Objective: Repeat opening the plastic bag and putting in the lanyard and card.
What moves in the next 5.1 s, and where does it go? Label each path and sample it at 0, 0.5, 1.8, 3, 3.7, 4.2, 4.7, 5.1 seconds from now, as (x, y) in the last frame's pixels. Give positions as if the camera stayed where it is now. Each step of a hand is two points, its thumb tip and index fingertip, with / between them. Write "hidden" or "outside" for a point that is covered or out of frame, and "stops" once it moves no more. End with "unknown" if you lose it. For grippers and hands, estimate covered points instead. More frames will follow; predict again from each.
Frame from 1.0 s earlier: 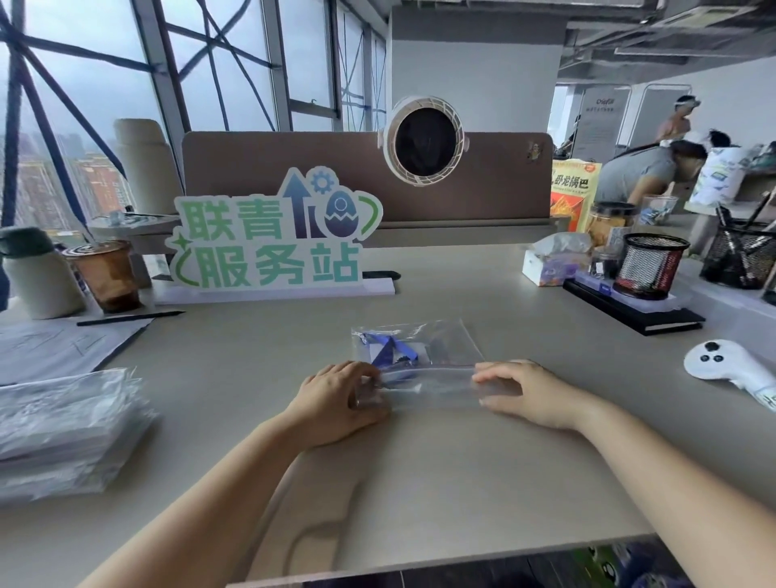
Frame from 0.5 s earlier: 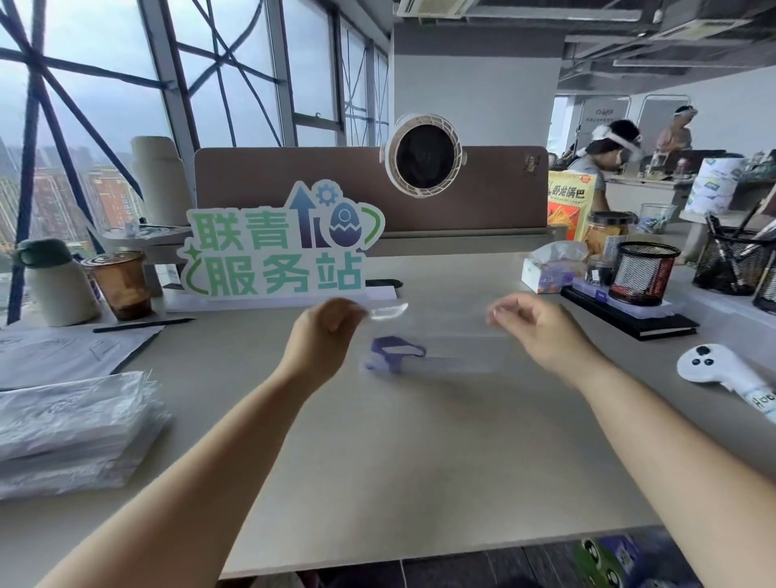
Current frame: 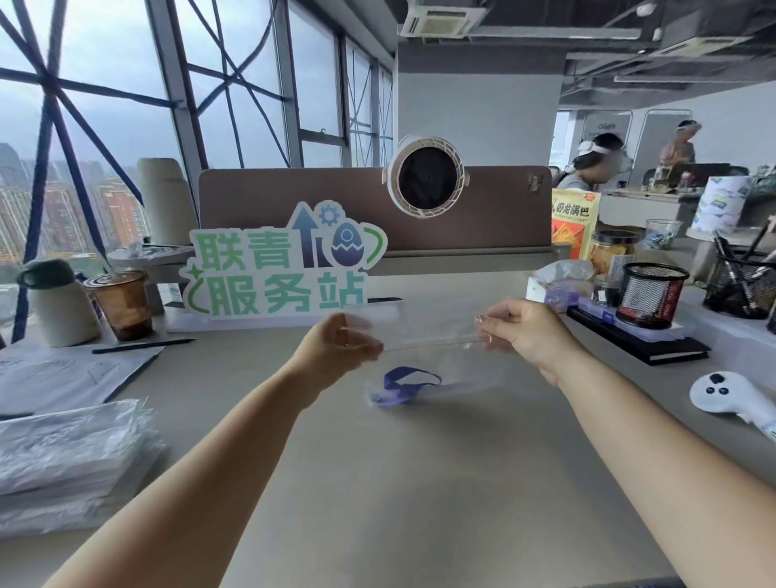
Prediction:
clear plastic bag with blue lanyard: (424, 361) (433, 407) (101, 417) (54, 442) (54, 442) (52, 446) (58, 453) (51, 428)
stack of clear plastic bags: (70, 466) (70, 466) (70, 466) (70, 466) (70, 466) (44, 481) (56, 488) (52, 461)
left hand: (383, 346)/(374, 332) (384, 394)/(368, 407) (4, 417)/(8, 402) outside outside outside outside outside
right hand: (477, 320)/(481, 322) (480, 399)/(508, 409) (184, 377)/(208, 350) (156, 377)/(179, 371) (92, 381)/(182, 401) (107, 413)/(192, 417) (118, 458)/(121, 450) (101, 408)/(129, 401)

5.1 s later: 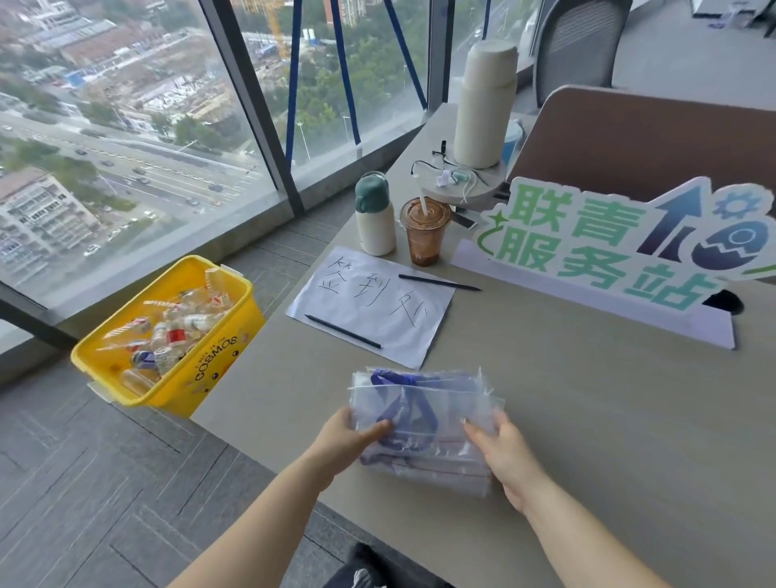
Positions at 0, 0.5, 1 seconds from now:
clear plastic bag with blue lanyard: (422, 412) (372, 342) (366, 282)
stack of clear plastic bags: (423, 436) (375, 363) (368, 298)
left hand: (396, 424)/(378, 421) (342, 340)/(322, 293) (342, 280)/(331, 251)
right hand: (458, 418)/(468, 403) (408, 357)/(438, 315) (392, 296)/(416, 270)

